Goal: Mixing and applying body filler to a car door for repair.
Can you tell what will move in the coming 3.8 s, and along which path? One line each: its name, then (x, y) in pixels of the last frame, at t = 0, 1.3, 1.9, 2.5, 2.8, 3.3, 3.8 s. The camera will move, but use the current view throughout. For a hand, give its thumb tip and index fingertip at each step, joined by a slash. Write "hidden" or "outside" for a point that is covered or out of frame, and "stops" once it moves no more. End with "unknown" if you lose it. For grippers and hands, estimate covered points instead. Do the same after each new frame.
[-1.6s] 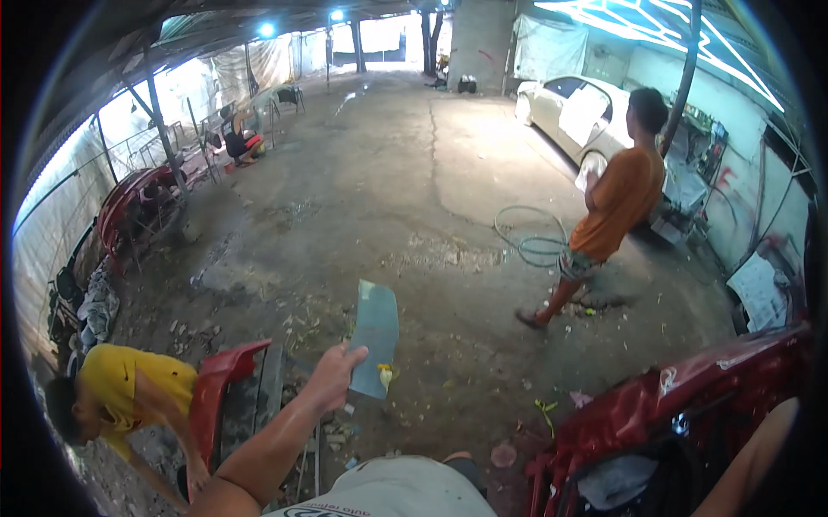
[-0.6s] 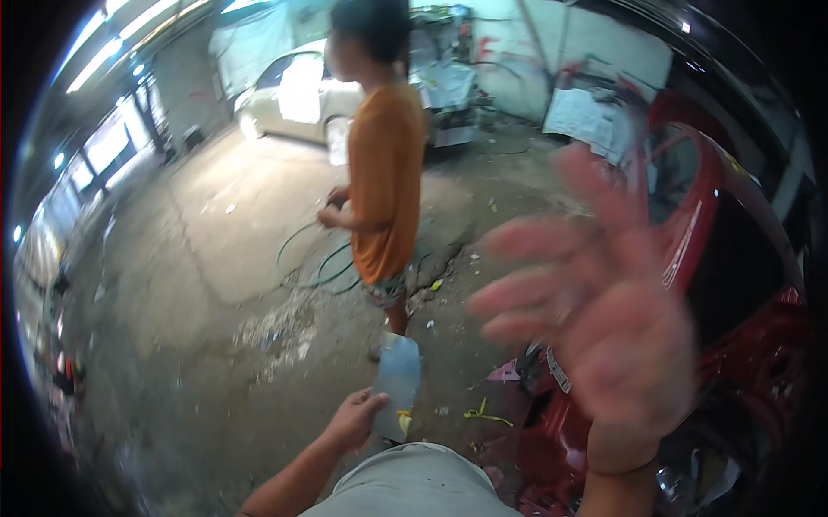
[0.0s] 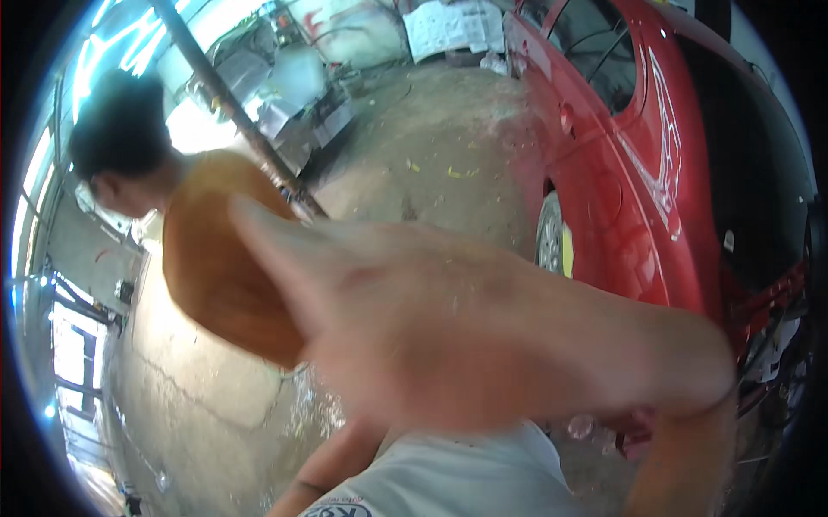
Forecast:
metal spreader with rounded corner and yellow filler: hidden (456, 88) (406, 71) (362, 63) (351, 53) (382, 38) (382, 29)
rectangular metal putty spreader: hidden (457, 75) (445, 83) (506, 97) (486, 86) (448, 52) (410, 21)
left hand: (446, 337)/(451, 328) (451, 83)/(460, 89) (401, 68)/(407, 72) (358, 61)/(360, 63) (348, 52)/(351, 54) (379, 36)/(384, 38) (379, 28)/(384, 30)
right hand: (385, 321)/(332, 229) (460, 66)/(454, 76) (448, 81)/(446, 82) (503, 94)/(504, 98) (485, 81)/(488, 85) (456, 43)/(451, 50) (417, 15)/(410, 19)

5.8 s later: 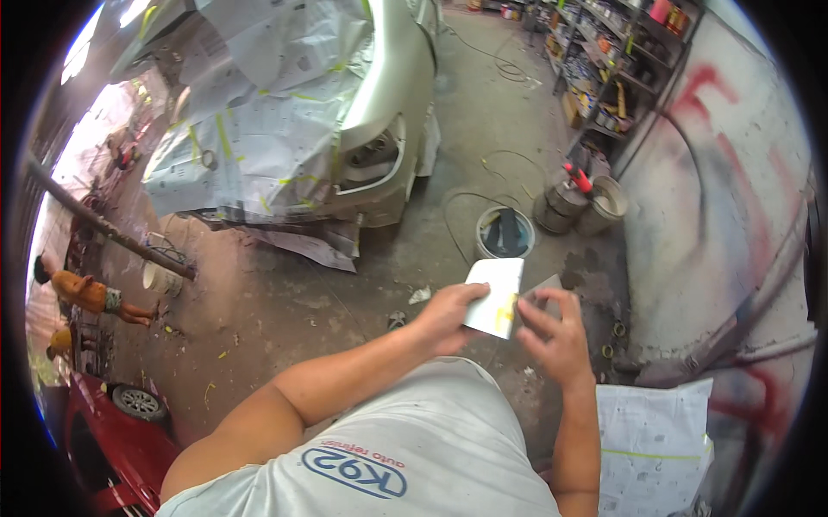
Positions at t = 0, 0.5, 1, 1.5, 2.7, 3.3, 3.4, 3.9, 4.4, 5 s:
metal spreader with rounded corner and yellow filler: (493, 297) (495, 299) (517, 291) (525, 312) (521, 291) (472, 258) (450, 269) (293, 258) (254, 273) (270, 275)
rectangular metal putty spreader: (543, 297) (524, 350) (524, 346) (576, 321) (538, 359) (498, 318) (467, 328) (304, 290) (274, 243) (291, 253)
left hand: (485, 284)/(500, 288) (491, 291)/(499, 297) (512, 291)/(512, 298) (520, 296)/(527, 305) (513, 278)/(525, 283) (458, 257)/(465, 270) (437, 256)/(455, 261) (284, 258)/(296, 271) (246, 265)/(261, 267) (264, 270)/(276, 270)
right hand: (521, 346)/(521, 318) (512, 397)/(507, 373) (519, 371)/(519, 347) (557, 342)/(563, 313) (524, 379)/(525, 351) (486, 367)/(478, 338) (461, 371)/(451, 333) (307, 314)/(298, 297) (274, 273)/(264, 255) (288, 276)/(283, 262)

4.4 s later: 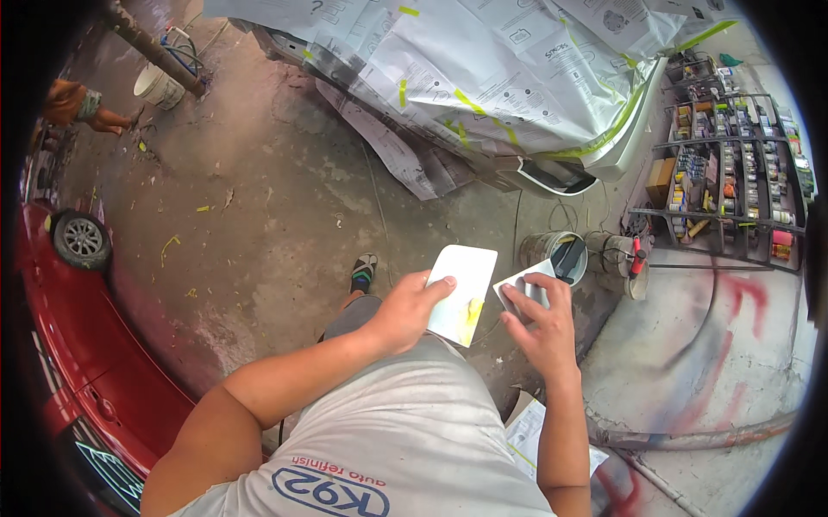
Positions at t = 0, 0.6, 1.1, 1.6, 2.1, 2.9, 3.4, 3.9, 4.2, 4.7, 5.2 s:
metal spreader with rounded corner and yellow filler: (461, 293) (441, 266) (370, 195) (372, 192) (376, 203) (510, 271) (573, 353) (632, 334) (649, 316) (661, 255) (675, 237)
rectangular metal putty spreader: (527, 290) (493, 264) (401, 223) (389, 217) (425, 202) (553, 307) (596, 381) (616, 379) (665, 345) (674, 290) (672, 269)
left hand: (451, 274)/(467, 283) (432, 252)/(448, 259) (367, 189)/(377, 197) (366, 187)/(368, 199) (371, 190)/(379, 203) (517, 258)/(516, 272) (577, 343)/(575, 350) (636, 327)/(623, 323) (656, 305)/(652, 314) (666, 246)/(663, 256) (679, 235)/(668, 240)
right hand: (502, 324)/(503, 294) (477, 294)/(475, 268) (388, 254)/(381, 226) (377, 238)/(374, 215) (410, 218)/(414, 198) (515, 325)/(533, 304) (563, 401)/(583, 386) (595, 396)/(609, 378) (645, 352)/(660, 336) (662, 313)/(672, 290) (667, 286)/(669, 270)

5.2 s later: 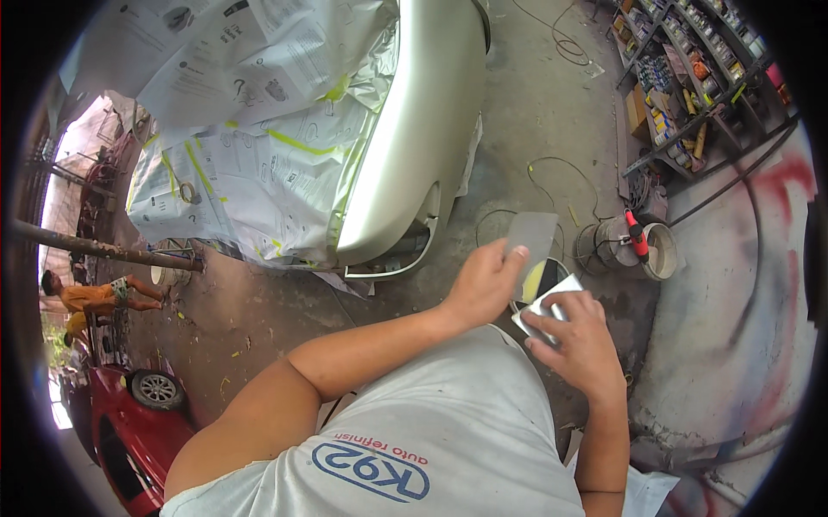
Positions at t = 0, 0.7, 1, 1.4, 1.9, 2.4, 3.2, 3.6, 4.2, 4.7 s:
metal spreader with rounded corner and yellow filler: (529, 255) (547, 159) (523, 119) (515, 77) (545, 41) (543, 21) (532, 17) (517, 11) stops
rectangular metal putty spreader: (549, 308) (571, 190) (559, 139) (559, 69) (579, 31) (569, 20) (559, 9) (554, 24) (562, 12) (561, 15)
left hand: (526, 251)/(524, 265) (545, 161)/(542, 177) (513, 108)/(528, 118) (506, 69)/(515, 73) (538, 35)/(543, 41) (535, 17)/(542, 21) (522, 10)/(532, 16) (515, 9)/(517, 17) stops
right hand: (542, 341)/(538, 315) (576, 220)/(568, 191) (566, 179)/(549, 145) (567, 98)/(551, 76) (586, 49)/(574, 34) (583, 36)/(572, 23) (565, 24)/(554, 13) (565, 36)/(550, 27) (568, 26)/(557, 13) (566, 29)/(555, 17)

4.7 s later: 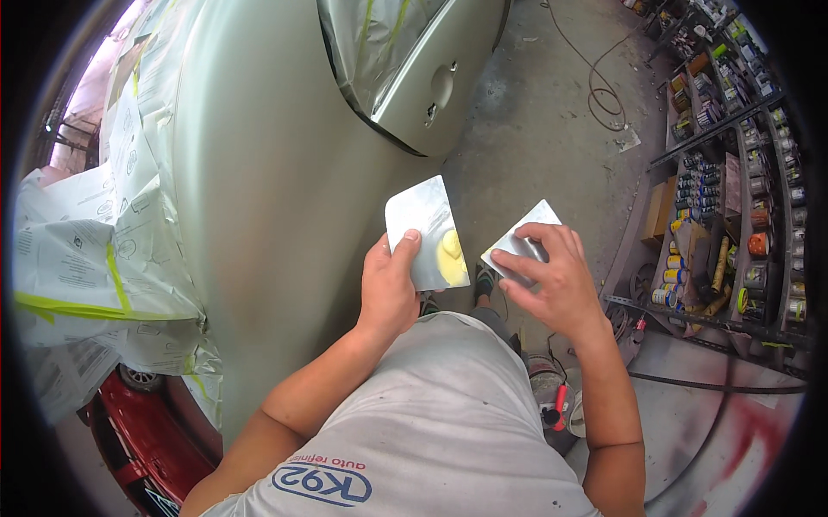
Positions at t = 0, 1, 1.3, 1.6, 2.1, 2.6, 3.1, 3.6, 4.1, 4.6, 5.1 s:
metal spreader with rounded corner and yellow filler: (427, 234) (319, 295) (322, 292) (327, 289) (419, 235) (577, 190) (513, 192) (494, 214) (498, 210) (504, 206) (470, 190)
rectangular metal putty spreader: (523, 243) (403, 179) (404, 182) (404, 182) (498, 231) (573, 207) (543, 154) (523, 122) (523, 121) (523, 120) (504, 148)
left hand: (414, 228)/(432, 225) (304, 302)/(311, 291) (307, 300)/(314, 290) (314, 296)/(318, 285) (408, 232)/(417, 237) (570, 188)/(573, 191) (510, 189)/(512, 193) (489, 210)/(491, 210) (497, 206)/(497, 210) (502, 202)/(501, 207) (468, 188)/(469, 190)
right hand: (507, 293)/(496, 263) (391, 191)/(398, 171) (391, 193)/(399, 173) (394, 193)/(399, 173) (488, 237)/(488, 221) (574, 206)/(565, 203) (541, 156)/(540, 148) (520, 124)/(518, 115) (523, 116)/(520, 109) (523, 118)/(520, 111) (505, 148)/(500, 143)

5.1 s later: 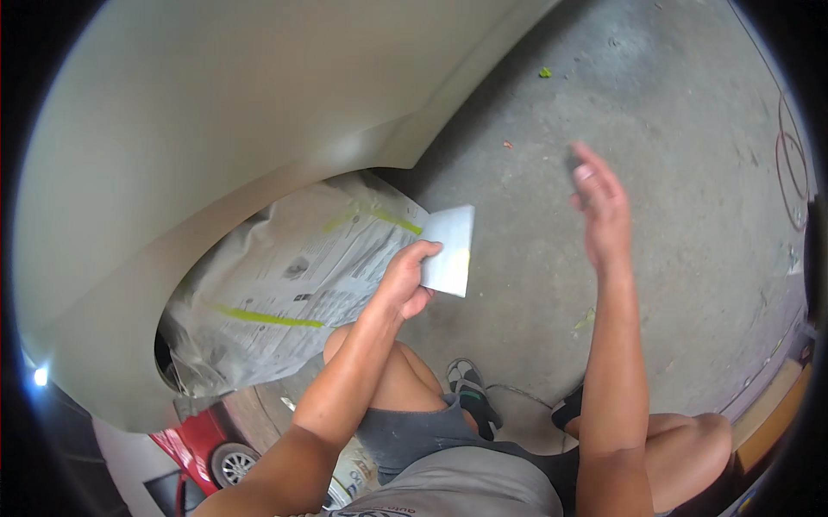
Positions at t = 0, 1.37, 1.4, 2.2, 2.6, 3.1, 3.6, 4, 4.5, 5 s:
metal spreader with rounded corner and yellow filler: (448, 251) (326, 403) (324, 403) (314, 435) (309, 438) (312, 434) (312, 438) (313, 439) (310, 434) (311, 433)
rectangular metal putty spreader: (576, 171) (505, 146) (503, 141) (480, 85) (477, 118) (458, 126) (476, 100) (465, 79) (461, 85) (510, 47)
left hand: (439, 247)/(451, 247) (314, 393)/(332, 401) (314, 395)/(331, 404) (301, 427)/(316, 426) stops
right hand: (575, 175)/(570, 151) (527, 135)/(508, 123) (522, 131)/(504, 119) (484, 88)/(475, 83) (478, 126)/(494, 77) (464, 137)/(466, 81) (488, 86)/(476, 79) (467, 84)/(465, 80) (470, 93)/(466, 86) (514, 53)/(506, 49)

